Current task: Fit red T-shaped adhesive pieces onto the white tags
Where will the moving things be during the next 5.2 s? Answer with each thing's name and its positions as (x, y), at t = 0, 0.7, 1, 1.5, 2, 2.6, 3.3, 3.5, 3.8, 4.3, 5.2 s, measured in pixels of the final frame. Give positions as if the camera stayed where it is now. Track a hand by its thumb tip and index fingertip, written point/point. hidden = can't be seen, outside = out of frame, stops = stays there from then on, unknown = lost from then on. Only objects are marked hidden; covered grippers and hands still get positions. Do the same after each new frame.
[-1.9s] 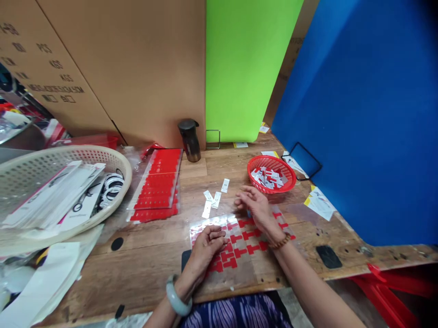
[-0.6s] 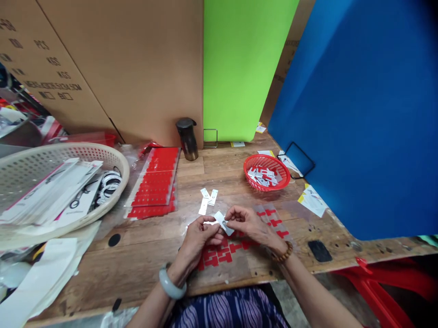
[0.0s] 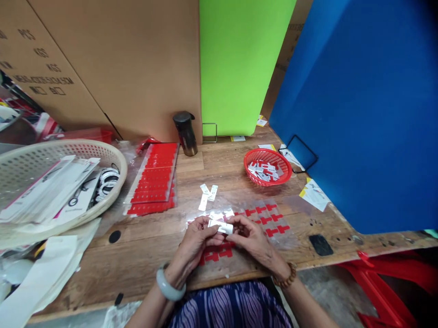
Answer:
small white tag: (224, 228) (214, 229) (203, 222) (207, 222) (207, 222) (210, 213) (210, 213) (210, 213) (216, 220) (219, 228) (219, 227)
red T-shaped adhesive piece: hidden hidden hidden hidden hidden (227, 236) (226, 234) (229, 234) (231, 223) (224, 228) (224, 228)
left hand: (221, 226)/(215, 222) (215, 229)/(214, 228) (206, 220)/(203, 221) (212, 222)/(206, 219) (211, 223)/(206, 219) (214, 215)/(211, 211) (213, 214)/(210, 210) (212, 215)/(210, 208) (217, 224)/(216, 216) (222, 232)/(221, 221) (225, 227)/(222, 222)
right hand: (228, 237)/(226, 225) (228, 229)/(223, 219) (230, 226)/(226, 229) (231, 234)/(225, 237) (232, 239)/(223, 233) (233, 225)/(226, 224) (232, 233)/(231, 239) (236, 231)/(236, 236) (236, 222)/(240, 225) (232, 227)/(233, 230) (231, 226)/(231, 229)

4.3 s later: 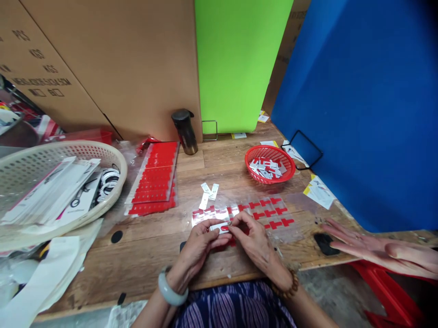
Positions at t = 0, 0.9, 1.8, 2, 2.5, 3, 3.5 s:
right hand: (232, 226)/(234, 230) (232, 225)/(232, 229) (233, 228)/(231, 229) (233, 227)/(230, 229) (232, 228)/(230, 228) (227, 228)/(228, 235) (226, 236)/(232, 238)

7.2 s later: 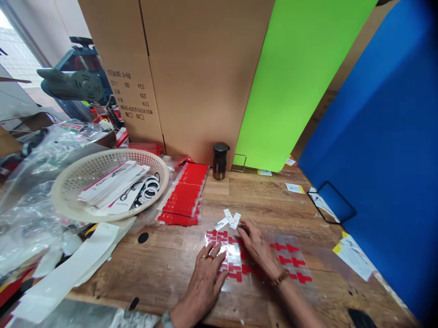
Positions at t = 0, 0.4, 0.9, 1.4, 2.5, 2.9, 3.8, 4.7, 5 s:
small white tag: (235, 220) (234, 223) (233, 226) (226, 237) (229, 260) (232, 260) (240, 270) (232, 248) (233, 249)
round red plastic basket: (300, 209) (300, 209) (300, 209) (300, 209) (277, 200) (272, 200) stops
left hand: (222, 270)/(227, 253) (222, 270)/(227, 255) (223, 269)/(227, 254) (222, 253)/(219, 238) (231, 263)/(227, 253) (235, 263)/(230, 250) (244, 273)/(240, 280) (236, 247)/(233, 249) (237, 249)/(234, 247)
right hand: (241, 228)/(238, 222) (230, 224)/(227, 220) (240, 226)/(238, 226) (234, 244)/(235, 246) (277, 222)/(269, 220) (246, 262)/(243, 253) (251, 263)/(253, 280) (265, 273)/(261, 274) (259, 277)/(255, 279)

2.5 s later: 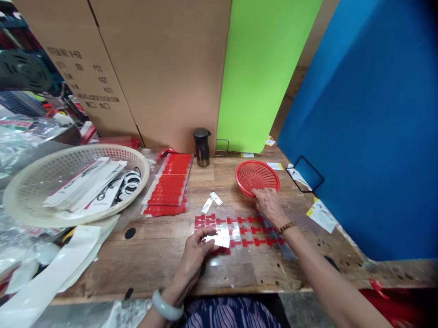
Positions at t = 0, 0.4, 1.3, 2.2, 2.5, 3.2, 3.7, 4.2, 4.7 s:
small white tag: (216, 239) (219, 238) (227, 245) (220, 228) (220, 229) (227, 233) (226, 234) (224, 244) (226, 243)
red T-shaped adhesive piece: hidden hidden hidden (238, 248) (238, 248) (238, 248) (243, 256) (232, 244) (233, 242)
left hand: (218, 240)/(215, 233) (222, 240)/(218, 230) (231, 246)/(228, 253) (223, 226)/(221, 228) (224, 227)/(222, 227) (231, 231)/(227, 229) (229, 232)/(227, 230) (226, 242)/(228, 237) (229, 242)/(231, 237)
right hand: (258, 198)/(252, 197) (232, 237)/(229, 230) (236, 237)/(240, 251) (250, 243)/(247, 245) (245, 248)/(242, 250) (245, 245)/(242, 250) (248, 253)/(250, 257) (240, 242)/(241, 245) (240, 243)/(240, 246)

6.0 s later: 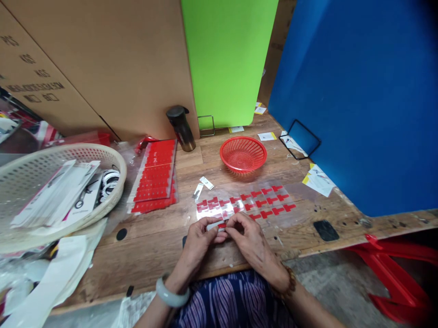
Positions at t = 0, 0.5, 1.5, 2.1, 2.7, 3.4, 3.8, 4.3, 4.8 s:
small white tag: (216, 226) (216, 229) (214, 228) (216, 207) (241, 161) stops
small white tag: (198, 190) (198, 190) (198, 190) (198, 190) (201, 188) (194, 204) (199, 197) (197, 198) (200, 206)
red T-shaped adhesive piece: (222, 226) (223, 228) (221, 227) (221, 206) hidden hidden hidden hidden hidden
red T-shaped adhesive piece: hidden hidden hidden hidden (223, 202) hidden hidden (213, 198) (218, 206)
left hand: (223, 226)/(219, 220) (223, 228)/(219, 222) (220, 229)/(217, 222) (206, 210)/(208, 210) (200, 190)/(199, 189) (195, 201)/(191, 200) (203, 196)/(199, 192) (200, 198)/(197, 193) (201, 206)/(200, 201)
right hand: (230, 227)/(230, 231) (231, 225)/(230, 227) (232, 214)/(229, 218) (225, 201)/(228, 204) (232, 200)/(231, 200) (218, 199)/(215, 199) (219, 199)/(214, 199) (218, 203)/(216, 206) (224, 206)/(227, 209)

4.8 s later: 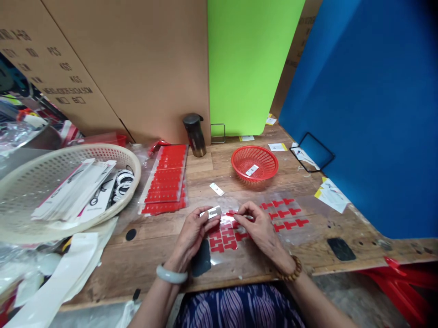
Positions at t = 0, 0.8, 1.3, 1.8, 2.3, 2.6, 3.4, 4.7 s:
small white tag: (211, 213) (223, 228) (224, 227) (222, 228) (221, 228) (221, 229) stops
red T-shaped adhesive piece: (231, 214) (228, 228) (228, 228) (229, 229) (227, 228) (227, 230) stops
left hand: (212, 213)/(211, 208) (225, 223)/(225, 221) (226, 223)/(227, 221) (230, 228)/(225, 222) (227, 227)/(223, 221) (228, 229)/(222, 221) (227, 229)/(221, 223) (225, 232)/(221, 226)
right hand: (236, 215)/(239, 218) (235, 227)/(236, 231) (235, 227)/(236, 230) (235, 227)/(236, 231) (236, 229)/(235, 232) (235, 227)/(234, 229) (233, 227)/(231, 230) (226, 239)/(225, 228)

